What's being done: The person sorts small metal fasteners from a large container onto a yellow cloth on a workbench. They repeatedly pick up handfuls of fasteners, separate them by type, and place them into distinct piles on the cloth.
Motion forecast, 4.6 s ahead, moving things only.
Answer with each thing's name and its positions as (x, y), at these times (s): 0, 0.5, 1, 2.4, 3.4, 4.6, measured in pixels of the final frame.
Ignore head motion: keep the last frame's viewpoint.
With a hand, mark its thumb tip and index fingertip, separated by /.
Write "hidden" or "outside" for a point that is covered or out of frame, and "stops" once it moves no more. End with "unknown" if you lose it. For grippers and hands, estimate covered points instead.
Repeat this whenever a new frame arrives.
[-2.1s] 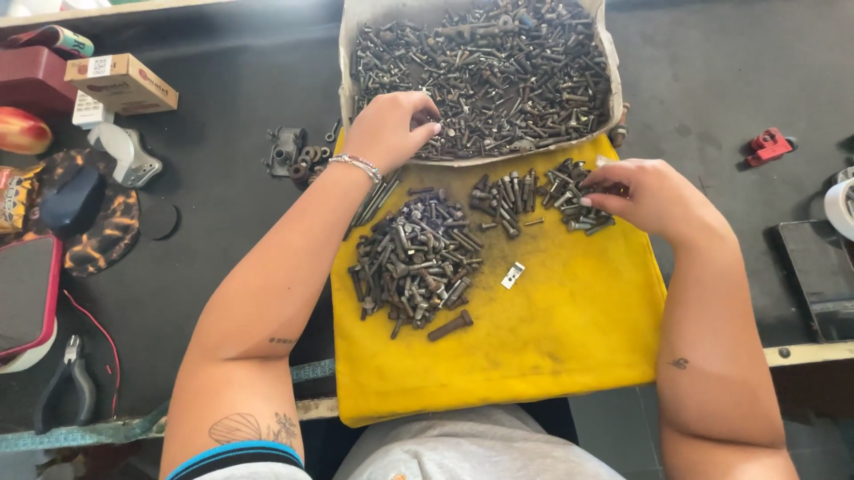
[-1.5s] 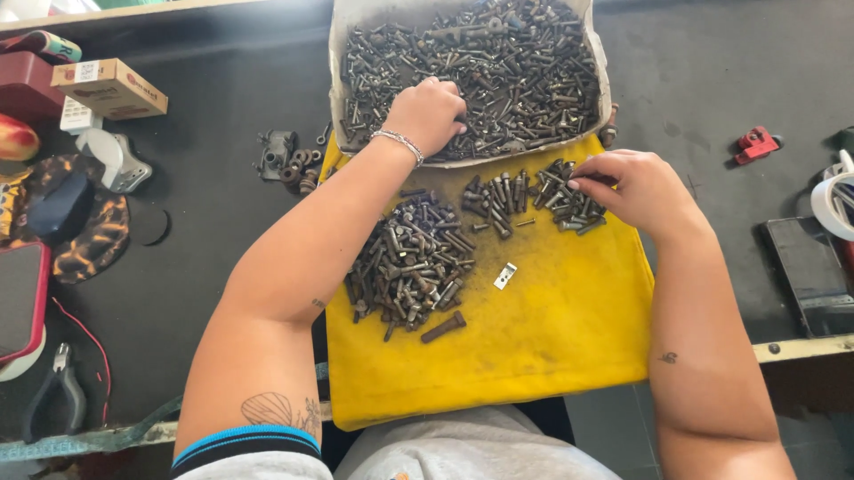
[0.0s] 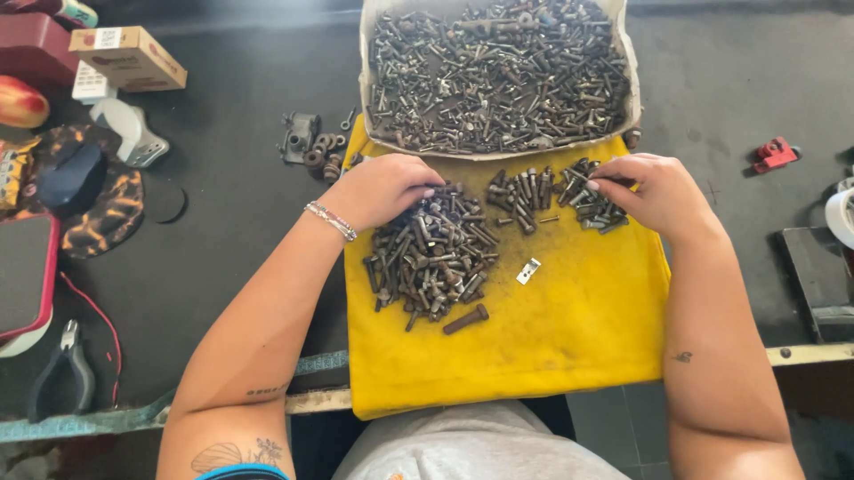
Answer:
left hand: (427, 190)/(441, 186) (413, 147)/(417, 131) (411, 144)/(413, 126) (412, 147)/(415, 135) (417, 128)/(422, 112) (411, 106)/(427, 100)
right hand: (595, 186)/(595, 180) (589, 157)/(591, 144) (578, 131)/(579, 122) (481, 214)/(470, 200) (492, 199)/(484, 186) (537, 244)/(542, 230)

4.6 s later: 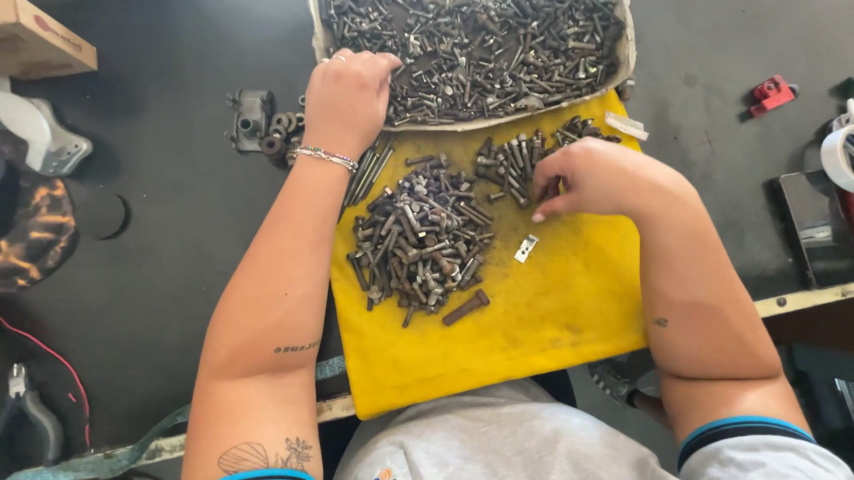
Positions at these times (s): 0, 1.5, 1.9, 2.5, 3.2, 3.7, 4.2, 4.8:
slim dark steel bolt: hidden hidden hidden hidden hidden (492, 66) (476, 110) (464, 179)
left hand: (380, 74)/(397, 64) (380, 73)/(392, 63) (379, 76)/(389, 68) (380, 76)/(393, 67) (380, 77)/(391, 68) (380, 75)/(391, 68) (382, 75)/(392, 67) (412, 87)/(412, 61)
right hand: (536, 223)/(540, 206) (504, 195)/(508, 171) (534, 52)/(521, 34) (545, 57)/(518, 51) (515, 63)/(501, 55) (497, 77)/(495, 43) (479, 103)/(477, 77) (476, 180)/(471, 175)

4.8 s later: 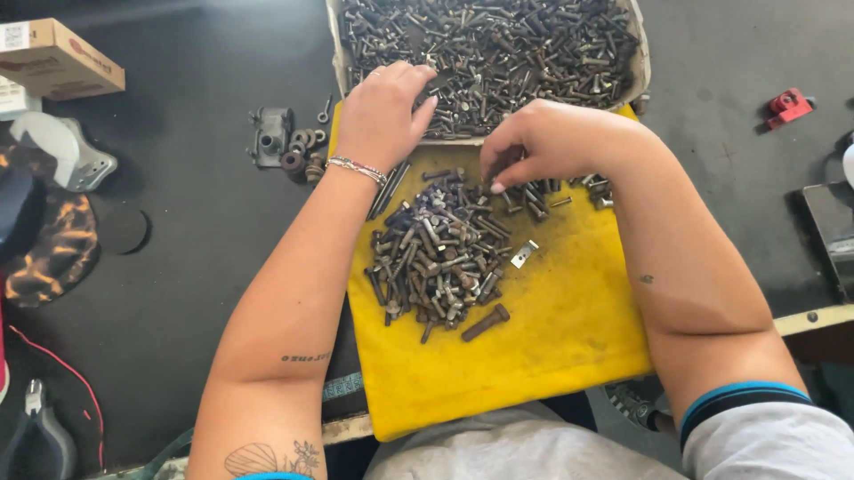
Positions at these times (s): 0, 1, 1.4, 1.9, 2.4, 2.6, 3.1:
right hand: (497, 189)/(492, 184) (468, 177)/(442, 168) (507, 191)/(487, 160) (505, 202)/(497, 180) (496, 199)/(485, 183) (479, 196)/(468, 182) (486, 181)/(485, 176)

